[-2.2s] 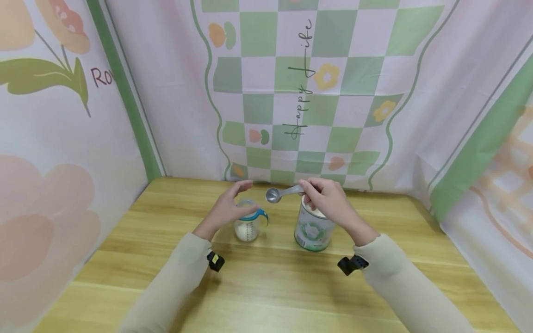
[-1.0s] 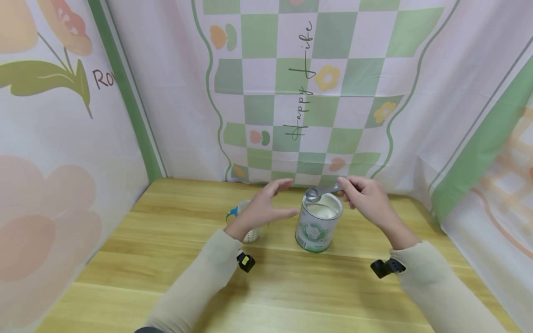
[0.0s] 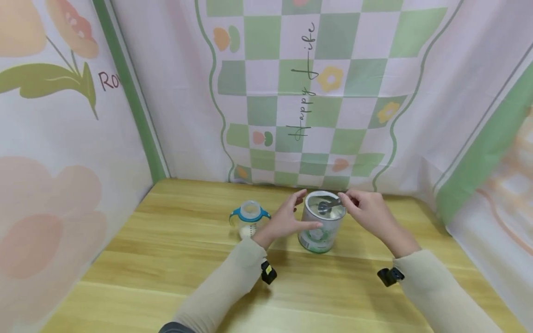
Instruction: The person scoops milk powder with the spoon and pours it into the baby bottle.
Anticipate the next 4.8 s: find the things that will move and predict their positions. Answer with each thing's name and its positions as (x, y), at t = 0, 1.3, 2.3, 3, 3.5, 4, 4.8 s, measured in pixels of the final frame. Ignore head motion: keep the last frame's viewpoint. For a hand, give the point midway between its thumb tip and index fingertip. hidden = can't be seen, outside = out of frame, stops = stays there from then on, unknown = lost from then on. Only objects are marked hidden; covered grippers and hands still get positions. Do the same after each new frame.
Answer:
metal measuring spoon: (331, 203) (328, 207) (321, 211) (326, 206) (329, 205) stops
left hand: (325, 205) (334, 210) stops
right hand: (354, 203) (349, 205) (336, 211) (347, 204) (355, 202) (360, 201) (360, 201)

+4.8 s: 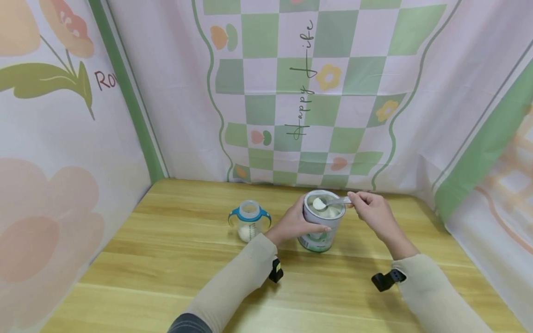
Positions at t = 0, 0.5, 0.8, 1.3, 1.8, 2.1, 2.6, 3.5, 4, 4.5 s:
metal measuring spoon: (331, 202) (332, 200) (332, 197) (331, 194) (321, 191) (311, 189) (292, 189) (268, 194) (262, 195) (258, 200)
left hand: (334, 210) (334, 209) (328, 205) (326, 202) (317, 194) (308, 192) (286, 191) (266, 208) stops
right hand: (359, 200) (362, 199) (362, 197) (361, 193) (350, 190) (340, 188) (321, 187) (295, 189) (287, 191) (279, 198)

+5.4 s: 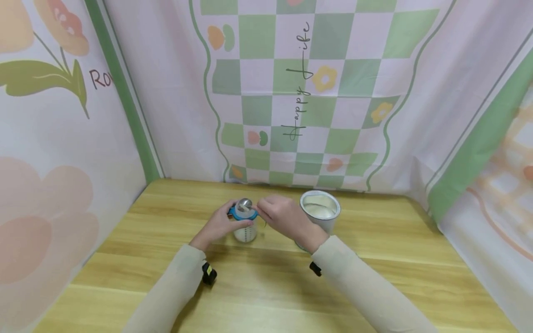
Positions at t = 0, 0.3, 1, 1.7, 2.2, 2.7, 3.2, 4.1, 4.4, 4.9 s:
metal measuring spoon: (252, 206) (252, 207) (252, 207) (254, 201) (255, 197) (254, 197) (263, 196) (298, 188) (309, 189) (324, 193)
left hand: (260, 211) (260, 211) (260, 211) (259, 210) (259, 211) (260, 211) (261, 211) (269, 192) (283, 192) (307, 197)
right hand: (268, 211) (270, 213) (269, 214) (272, 203) (278, 195) (282, 195) (290, 193) (326, 186) (337, 186) (351, 189)

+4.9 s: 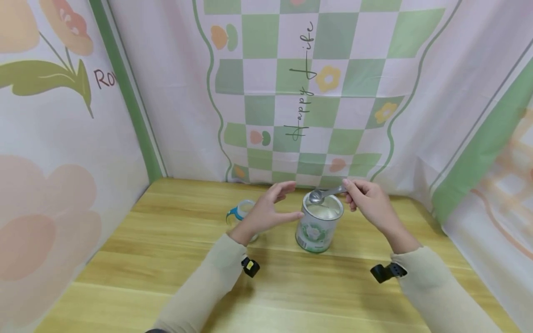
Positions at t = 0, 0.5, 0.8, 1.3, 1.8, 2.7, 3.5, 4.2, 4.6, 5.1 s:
metal measuring spoon: (327, 193) (332, 205) (331, 207) (325, 209) (323, 206) (321, 210) (321, 209) (326, 206) stops
left hand: (310, 198) (318, 202) (321, 205) (328, 208) (330, 207) stops
right hand: (354, 189) (354, 200) (351, 203) (344, 209) (343, 202) (337, 209) (341, 207) (353, 203) stops

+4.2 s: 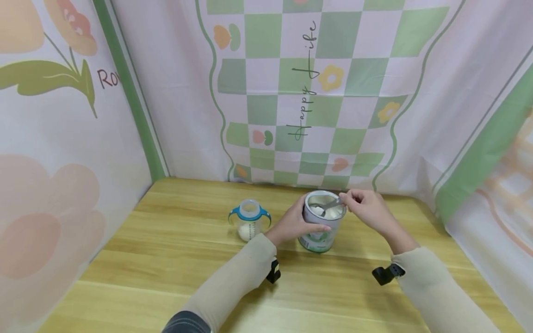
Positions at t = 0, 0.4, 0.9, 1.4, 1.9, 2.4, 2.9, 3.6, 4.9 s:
metal measuring spoon: (328, 205) (331, 204) (330, 204) (331, 204) (332, 200) (328, 195) (315, 191) (286, 189) (261, 196)
left hand: (334, 209) (334, 210) (334, 210) (333, 209) (330, 206) (325, 201) (313, 194) (288, 190) (265, 209)
right hand: (356, 202) (356, 201) (359, 200) (359, 200) (361, 197) (357, 191) (344, 188) (315, 186) (286, 191)

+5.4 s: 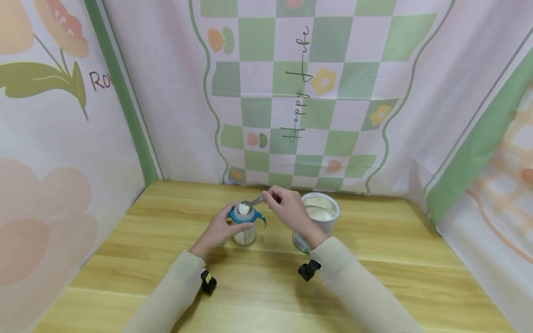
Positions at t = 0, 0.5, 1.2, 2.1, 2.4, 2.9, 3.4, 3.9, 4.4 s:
metal measuring spoon: (254, 203) (252, 207) (251, 209) (251, 208) (251, 209) (251, 209) (254, 205) (259, 198) (266, 197)
right hand: (276, 199) (269, 207) (270, 215) (271, 218) (271, 217) (271, 218) (275, 210) (283, 198) (293, 194)

